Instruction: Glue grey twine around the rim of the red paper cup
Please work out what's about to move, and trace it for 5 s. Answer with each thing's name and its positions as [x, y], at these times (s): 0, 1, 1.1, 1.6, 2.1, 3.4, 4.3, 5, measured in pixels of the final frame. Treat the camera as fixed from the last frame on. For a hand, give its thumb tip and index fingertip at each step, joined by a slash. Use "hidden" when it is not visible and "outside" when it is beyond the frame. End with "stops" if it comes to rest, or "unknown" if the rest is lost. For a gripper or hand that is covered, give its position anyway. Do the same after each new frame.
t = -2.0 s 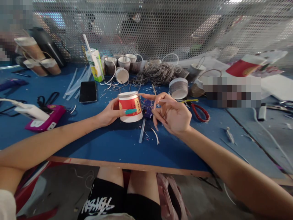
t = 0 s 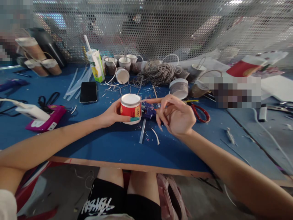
left hand: [133, 120]/[134, 101] [135, 115]/[129, 95] [135, 114]/[129, 95] [134, 114]/[129, 98] [133, 114]/[131, 100] [130, 119]/[137, 104] [126, 120]/[139, 107] [124, 120]/[138, 105]
right hand: [172, 99]/[166, 110] [160, 103]/[155, 113] [158, 104]/[152, 116] [152, 113]/[146, 117] [149, 115]/[144, 120] [154, 115]/[149, 123] unknown

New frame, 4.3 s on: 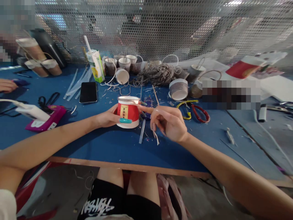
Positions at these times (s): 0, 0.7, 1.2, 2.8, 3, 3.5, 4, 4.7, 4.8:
red paper cup with grey twine: [128, 112] [127, 111] [128, 113] [123, 99] [106, 89] [122, 98] [127, 104] stops
blue hot glue gun: [148, 108] [148, 108] [148, 108] [171, 95] [188, 90] [175, 102] [166, 108] stops
left hand: [126, 120]/[138, 107] [124, 120]/[138, 105] [122, 120]/[137, 106] [126, 102]/[126, 95] [112, 89]/[107, 86] [129, 103]/[127, 94] [136, 108]/[133, 101] [134, 108]/[130, 98] [133, 108]/[130, 98]

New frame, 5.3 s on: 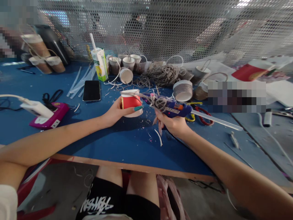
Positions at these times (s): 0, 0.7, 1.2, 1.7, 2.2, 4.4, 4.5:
blue hot glue gun: [172, 108] [174, 106] [174, 105] [165, 104] [164, 107] stops
left hand: [138, 108]/[135, 98] [136, 109]/[135, 97] [134, 108]/[137, 98] [132, 103]/[130, 94] [129, 102]/[129, 95] [131, 111]/[137, 94] [130, 111]/[138, 93]
right hand: [150, 111]/[161, 124] [154, 111]/[161, 120] [156, 111]/[163, 121] [153, 111]/[171, 102] [148, 123]/[148, 102] [162, 109]/[160, 119] [164, 107]/[161, 118]

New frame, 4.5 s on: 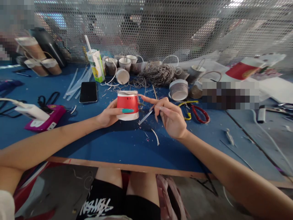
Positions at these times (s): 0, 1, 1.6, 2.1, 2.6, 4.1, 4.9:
red paper cup with grey twine: [128, 105] [128, 102] [123, 98] [125, 98] [126, 99] [125, 98] [127, 101]
blue hot glue gun: [159, 106] [159, 106] [160, 107] [172, 93] [172, 93] [170, 99] [170, 101]
left hand: [126, 111]/[133, 93] [129, 111]/[132, 96] [126, 101]/[129, 94] [126, 104]/[129, 93] [126, 104]/[130, 95] [125, 101]/[129, 96] [129, 107]/[132, 96]
right hand: [159, 106]/[157, 117] [170, 102]/[165, 119] [159, 117]/[166, 103] [157, 94]/[169, 92] [154, 94]/[156, 103] [148, 103]/[155, 109] [147, 106]/[154, 113]

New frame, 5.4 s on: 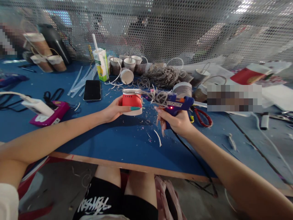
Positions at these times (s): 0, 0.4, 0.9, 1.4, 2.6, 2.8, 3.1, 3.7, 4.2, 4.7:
right hand: [151, 108]/[160, 117] [151, 109]/[161, 117] [152, 108]/[162, 119] [152, 109]/[163, 120] [153, 111]/[162, 118] [152, 111]/[163, 119] [154, 111]/[163, 118] [154, 111]/[163, 118] [156, 111]/[163, 118] [158, 104]/[166, 110]

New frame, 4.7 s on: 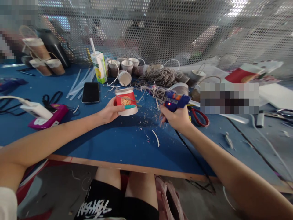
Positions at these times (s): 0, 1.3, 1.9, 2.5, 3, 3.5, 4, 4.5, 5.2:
red paper cup with grey twine: [126, 101] [130, 105] [131, 106] [131, 106] [132, 106] [132, 106] [132, 106] [132, 107] [131, 109]
blue hot glue gun: [173, 100] [148, 105] stops
left hand: [128, 107]/[130, 97] [128, 109]/[133, 100] [132, 110]/[133, 100] [136, 116]/[134, 100] [139, 117]/[133, 100] [139, 116]/[133, 101] [139, 115]/[133, 101] [136, 115]/[135, 101] [133, 119]/[137, 104]
right hand: [156, 105]/[163, 110] [160, 110]/[154, 115] [168, 100]/[166, 105] [171, 100]/[166, 112] [153, 114]/[149, 123] [156, 113]/[151, 123] [159, 110]/[151, 122] [163, 108]/[155, 123] [174, 98]/[164, 118]

